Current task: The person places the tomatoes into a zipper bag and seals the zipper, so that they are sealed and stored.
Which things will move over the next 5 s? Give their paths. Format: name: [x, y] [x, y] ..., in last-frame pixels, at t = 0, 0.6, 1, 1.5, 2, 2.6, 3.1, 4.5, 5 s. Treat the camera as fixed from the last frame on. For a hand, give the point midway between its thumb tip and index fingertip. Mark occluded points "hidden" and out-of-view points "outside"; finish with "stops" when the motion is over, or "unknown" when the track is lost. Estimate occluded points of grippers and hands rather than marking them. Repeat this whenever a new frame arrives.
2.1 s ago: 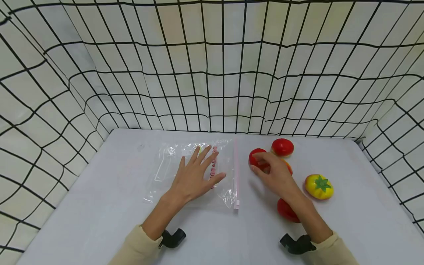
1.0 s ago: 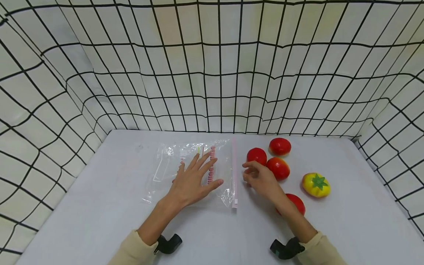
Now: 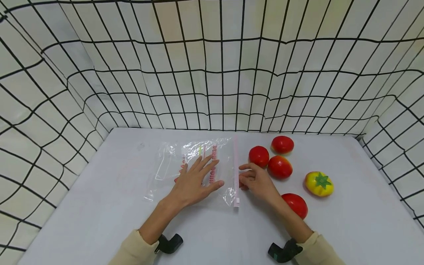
left hand: [212, 171] [212, 174] [208, 177] [205, 175] [204, 174] [202, 172] [202, 173] [216, 166] [212, 171]

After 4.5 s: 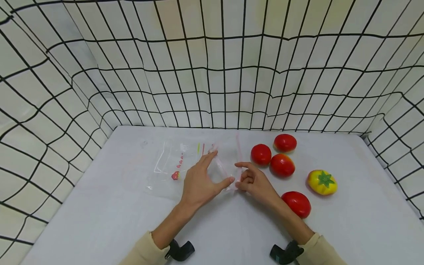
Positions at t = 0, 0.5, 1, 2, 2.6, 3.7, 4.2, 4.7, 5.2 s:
clear plastic zipper bag: [196, 166] [194, 166] [194, 164] [200, 158] [201, 158] [200, 158] stops
left hand: [217, 164] [214, 169] [209, 171] [209, 180] [209, 181] [208, 172] [204, 168] stops
right hand: [227, 174] [228, 167] [227, 166] [228, 165] [228, 165] [229, 165] [229, 165] stops

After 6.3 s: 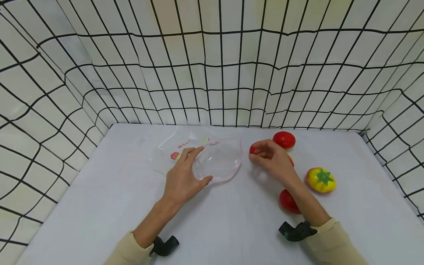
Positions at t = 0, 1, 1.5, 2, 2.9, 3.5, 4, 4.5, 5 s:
red and yellow tomato: [258, 152] [258, 152] [258, 152] [260, 153] [260, 150] [257, 147] [255, 147] [250, 149] [242, 155]
right hand: [244, 151] [256, 143] [257, 143] [254, 147] [252, 149] [250, 146] [249, 146] [245, 148] [237, 153]

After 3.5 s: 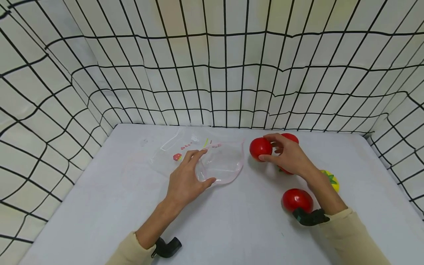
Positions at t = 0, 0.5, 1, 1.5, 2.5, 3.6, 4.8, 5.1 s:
red and yellow tomato: [260, 149] [258, 148] [254, 151] [245, 156] [236, 160] [230, 155] [209, 167] [209, 167]
right hand: [254, 148] [252, 147] [248, 149] [240, 155] [232, 159] [226, 157] [233, 152] [235, 152]

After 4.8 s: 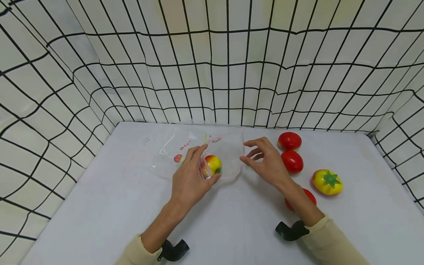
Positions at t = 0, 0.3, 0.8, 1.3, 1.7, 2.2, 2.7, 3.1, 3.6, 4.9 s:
right hand: [235, 151] [237, 151] [243, 148] [253, 145] [258, 146] [264, 147] [270, 149] [273, 151] [276, 153] [277, 161]

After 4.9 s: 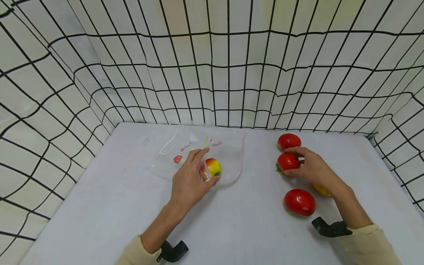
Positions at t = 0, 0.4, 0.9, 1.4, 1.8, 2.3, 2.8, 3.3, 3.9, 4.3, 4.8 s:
red and yellow tomato: [288, 163] [287, 163] [283, 161] [277, 158] [272, 157] [267, 156] [264, 158] [259, 158] [253, 160] [250, 162] [247, 159]
right hand: [276, 162] [277, 163] [274, 160] [270, 156] [266, 156] [262, 156] [258, 158] [253, 158] [248, 160] [245, 162] [243, 160]

